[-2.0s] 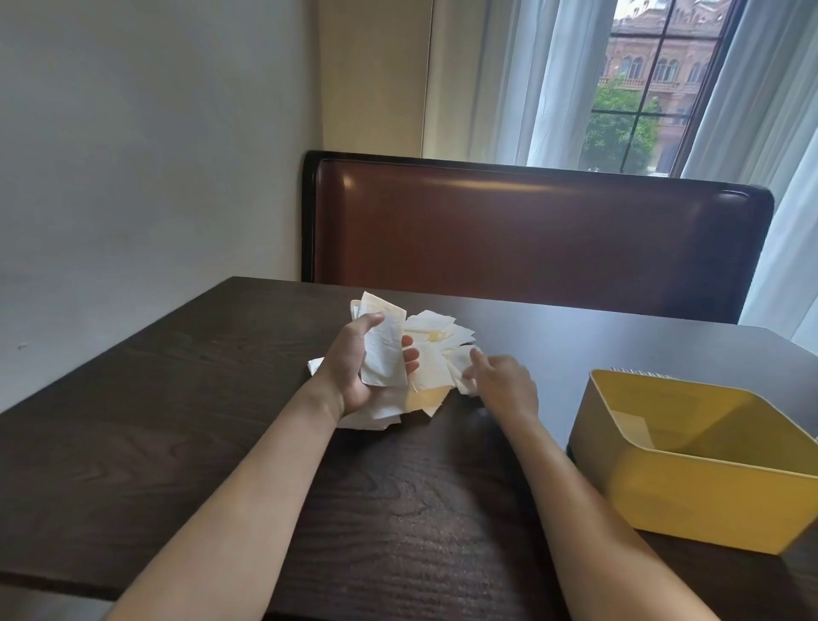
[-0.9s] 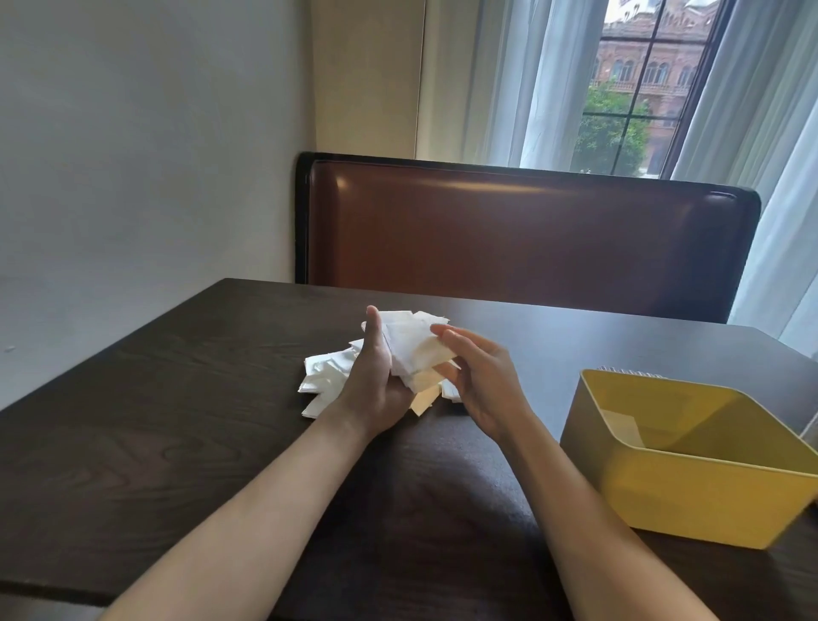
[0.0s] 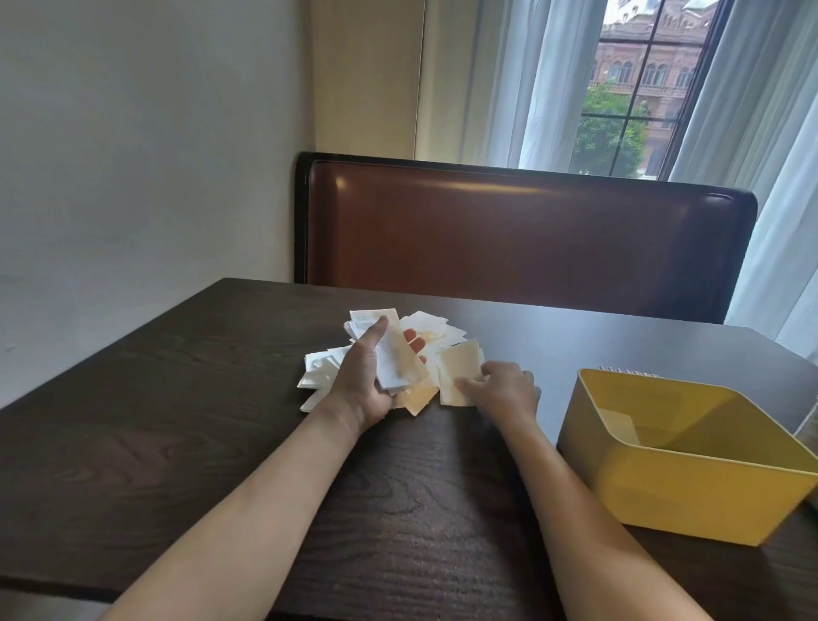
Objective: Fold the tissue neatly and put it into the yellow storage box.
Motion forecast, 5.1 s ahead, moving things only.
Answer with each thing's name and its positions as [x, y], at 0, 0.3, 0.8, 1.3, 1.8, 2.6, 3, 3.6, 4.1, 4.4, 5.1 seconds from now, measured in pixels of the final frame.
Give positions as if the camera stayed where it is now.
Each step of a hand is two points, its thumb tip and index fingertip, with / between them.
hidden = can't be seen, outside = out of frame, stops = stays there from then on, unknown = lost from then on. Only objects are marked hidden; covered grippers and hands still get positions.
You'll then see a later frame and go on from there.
stack of folded tissues: [389, 350] [403, 352] [410, 358] [400, 348] [408, 352] [390, 354] [403, 361] [407, 359] [421, 371] [431, 390] [430, 395]
folded white tissue: [459, 373] [469, 361] [442, 331] [436, 356] [436, 349] hidden hidden hidden hidden hidden hidden
folded white tissue: hidden hidden hidden hidden hidden [465, 371] [466, 326] [425, 359] [430, 371] [437, 389] [437, 391]
left hand: [391, 317]/[408, 330] [398, 313]/[421, 333] [385, 305]/[433, 331] [424, 341]/[427, 334] [433, 323]/[440, 329] [395, 326]/[418, 324] [392, 311]/[423, 330] [398, 327]/[431, 334] [407, 329]/[442, 342] [419, 329]/[456, 348] [423, 325]/[464, 364]
right hand: [459, 372]/[477, 375] [484, 341]/[484, 340] [465, 327]/[453, 325] [455, 334]/[456, 328] [456, 327]/[451, 328] [467, 374]/[479, 381] [470, 329]/[472, 317] [430, 365]/[426, 365] [440, 338]/[446, 312] [439, 348]/[443, 331] [468, 338]/[459, 331]

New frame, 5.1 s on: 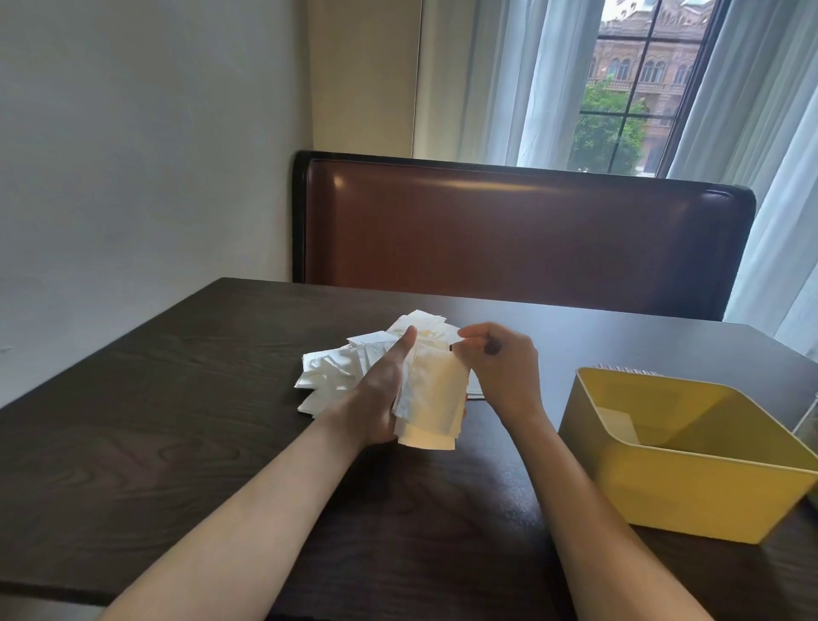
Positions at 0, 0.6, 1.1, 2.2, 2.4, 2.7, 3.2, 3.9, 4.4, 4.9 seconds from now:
stack of folded tissues: [428, 394] [424, 380] [410, 373] [385, 341] [362, 346] [371, 359] [376, 359] [383, 365] [391, 366] [411, 376]
folded white tissue: [472, 379] [472, 379] [463, 385] [393, 349] hidden hidden hidden hidden hidden hidden
folded white tissue: hidden hidden hidden hidden [421, 362] [421, 370] [444, 391] [455, 403] [460, 347] [431, 380]
left hand: [420, 324]/[462, 363] [419, 345]/[454, 358] [405, 334]/[436, 347] [377, 315]/[410, 324] [356, 320]/[384, 332] [364, 336]/[390, 352] [371, 333]/[399, 346] [383, 335]/[408, 349] [388, 311]/[414, 343] [401, 336]/[425, 351]
right hand: [466, 337]/[457, 330] [484, 337]/[477, 334] [463, 378]/[475, 378] [459, 338]/[458, 328] [441, 346]/[436, 335] [432, 346]/[419, 333] [437, 371]/[434, 370] [439, 386]/[440, 381] [480, 326]/[477, 328] [433, 353]/[434, 347]

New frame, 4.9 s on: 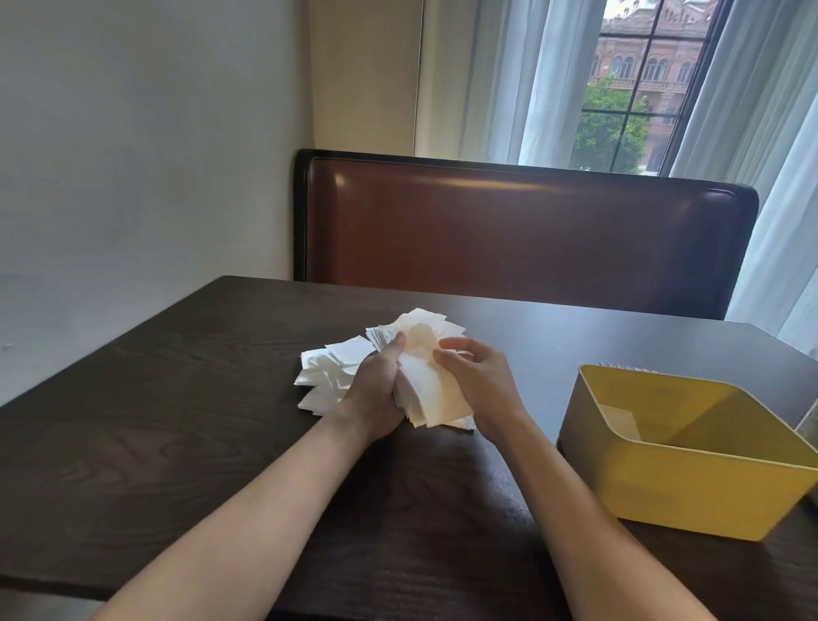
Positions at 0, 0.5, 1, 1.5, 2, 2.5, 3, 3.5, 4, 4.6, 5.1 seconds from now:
stack of folded tissues: [412, 374] [405, 369] [415, 378] [409, 375] [396, 358] [403, 357] [400, 352] [387, 345] [393, 343] [406, 357] [420, 361]
folded white tissue: [432, 378] [426, 368] [459, 334] [440, 350] [418, 359] [433, 326] [409, 340] hidden hidden hidden hidden
folded white tissue: hidden hidden hidden hidden hidden hidden [446, 400] [441, 396] [464, 354] [473, 342] [434, 352]
left hand: [402, 334]/[426, 349] [393, 325]/[424, 339] [401, 321]/[438, 341] [415, 314]/[435, 333] [394, 329]/[416, 338] [382, 312]/[417, 326] [395, 338]/[411, 336] [381, 327]/[389, 330] [397, 341]/[405, 338] [404, 345]/[417, 344] [418, 350]/[428, 352]
right hand: [433, 351]/[435, 345] [429, 357]/[428, 352] [472, 323]/[467, 324] [451, 336]/[444, 341] [424, 378]/[428, 363] [451, 334]/[443, 331] [464, 349]/[457, 349] [431, 388]/[443, 377] [485, 338]/[488, 335] [490, 332]/[491, 330] [452, 343]/[442, 340]

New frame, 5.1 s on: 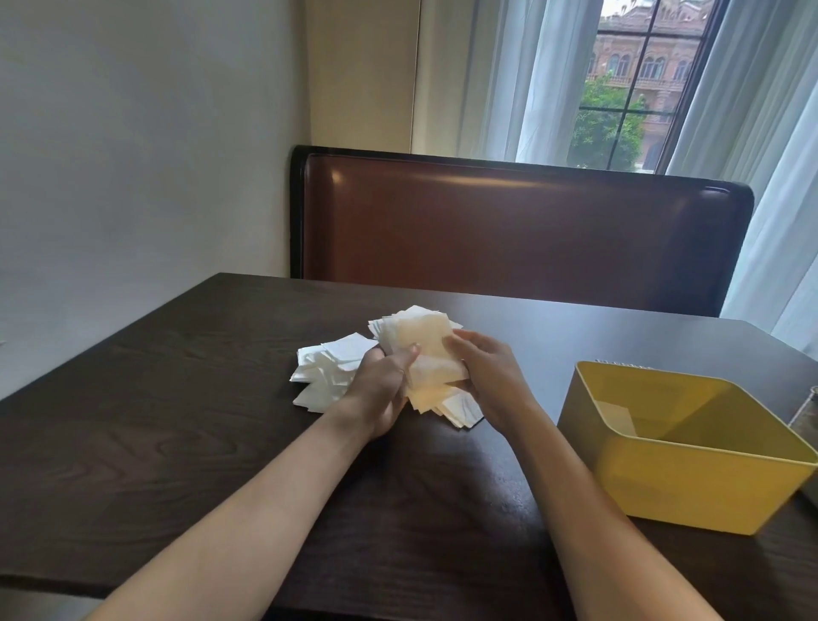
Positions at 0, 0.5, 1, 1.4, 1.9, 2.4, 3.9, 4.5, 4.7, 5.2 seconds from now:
stack of folded tissues: [417, 357] [381, 332] [385, 335] [386, 338] [404, 350] [405, 346] [428, 363] [436, 356] [437, 351] [453, 391]
folded white tissue: hidden [439, 377] [452, 385] [443, 387] [450, 340] [413, 338] hidden hidden hidden hidden
folded white tissue: hidden hidden hidden hidden [451, 398] [451, 398] [460, 348] hidden hidden hidden
left hand: [415, 347]/[425, 348] [379, 326]/[377, 325] [390, 334]/[387, 331] [388, 336]/[386, 335] [399, 336]/[410, 341] [406, 342]/[406, 340] [402, 338]/[428, 347] [436, 360]/[438, 336] [435, 345]/[416, 317] [461, 366]/[449, 346]
right hand: [449, 339]/[439, 336] [450, 366]/[459, 371] [454, 364]/[469, 346] [436, 373]/[446, 354] [468, 315]/[456, 321] [468, 339]/[469, 324] [457, 326]/[460, 304] [445, 331]/[456, 307] [456, 335]/[467, 315] [491, 333]/[493, 342]

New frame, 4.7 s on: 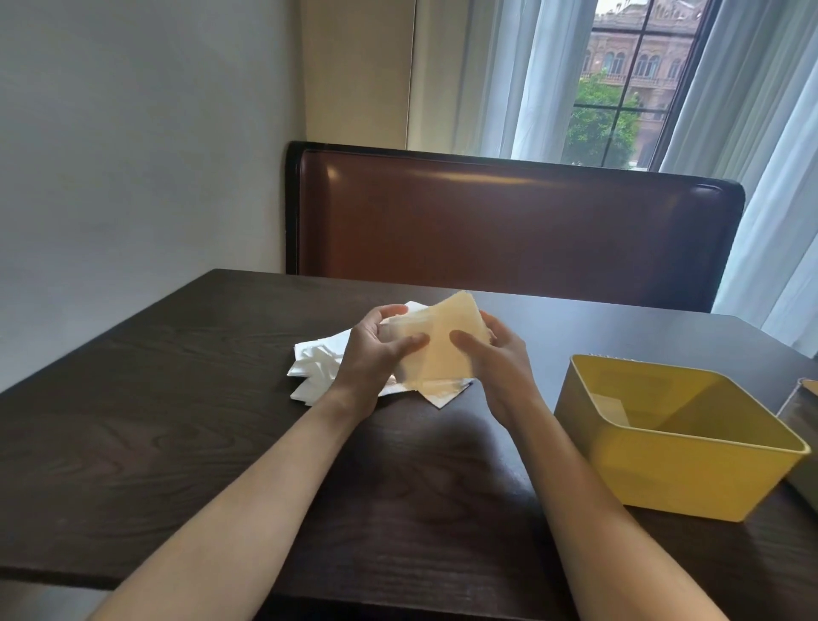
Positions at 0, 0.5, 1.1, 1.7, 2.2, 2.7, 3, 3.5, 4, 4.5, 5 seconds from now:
stack of folded tissues: [433, 346] [449, 385] [437, 390] [433, 392] [436, 395] [420, 375] [450, 376] [460, 360] [414, 329] [380, 326] [386, 336]
folded white tissue: hidden hidden hidden hidden hidden hidden hidden hidden hidden [434, 364] [457, 351]
left hand: [432, 339]/[413, 312] [457, 360]/[446, 340] [404, 343]/[412, 339] [396, 348]/[410, 332] [409, 341]/[430, 344] [369, 315]/[395, 337] [458, 358]/[456, 354] [454, 354]/[459, 359] [408, 316]/[414, 327] [381, 320]/[398, 312] [383, 325]/[390, 326]
right hand: [453, 330]/[463, 310] [487, 327]/[489, 336] [476, 350]/[470, 341] [465, 348]/[448, 344] [468, 338]/[449, 346] [435, 335]/[430, 353] [485, 323]/[475, 341] [483, 325]/[470, 327] [479, 327]/[460, 339] [436, 355]/[445, 352] [480, 334]/[471, 336]

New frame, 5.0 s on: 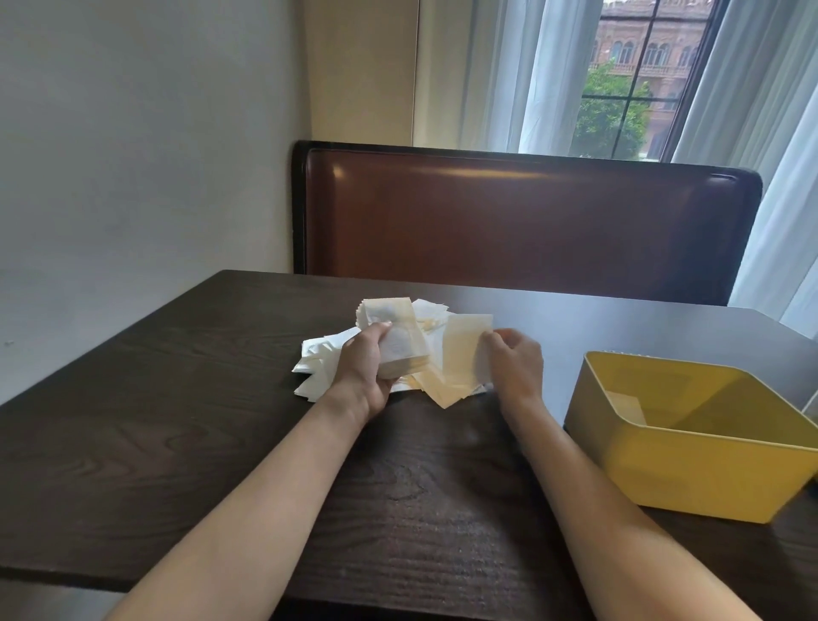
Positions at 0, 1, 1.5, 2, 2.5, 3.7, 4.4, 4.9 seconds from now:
stack of folded tissues: [395, 335] [407, 337] [427, 349] [426, 348] [432, 356] [399, 342] [420, 353] [403, 335]
folded white tissue: [467, 350] [464, 354] [437, 344] [436, 348] [438, 356] hidden hidden hidden
folded white tissue: hidden hidden hidden hidden hidden [461, 362] [429, 333] [404, 319]
left hand: [392, 324]/[398, 325] [417, 337]/[412, 330] [404, 318]/[442, 324] [431, 341]/[439, 337] [434, 339]/[447, 340] [399, 328]/[397, 334] [396, 312]/[431, 331] [400, 330]/[402, 334]
right hand: [490, 332]/[481, 334] [474, 347]/[477, 342] [448, 352]/[441, 327] [449, 347]/[444, 346] [452, 347]/[447, 347] [485, 349]/[483, 349] [450, 343]/[447, 322] [479, 355]/[487, 354]

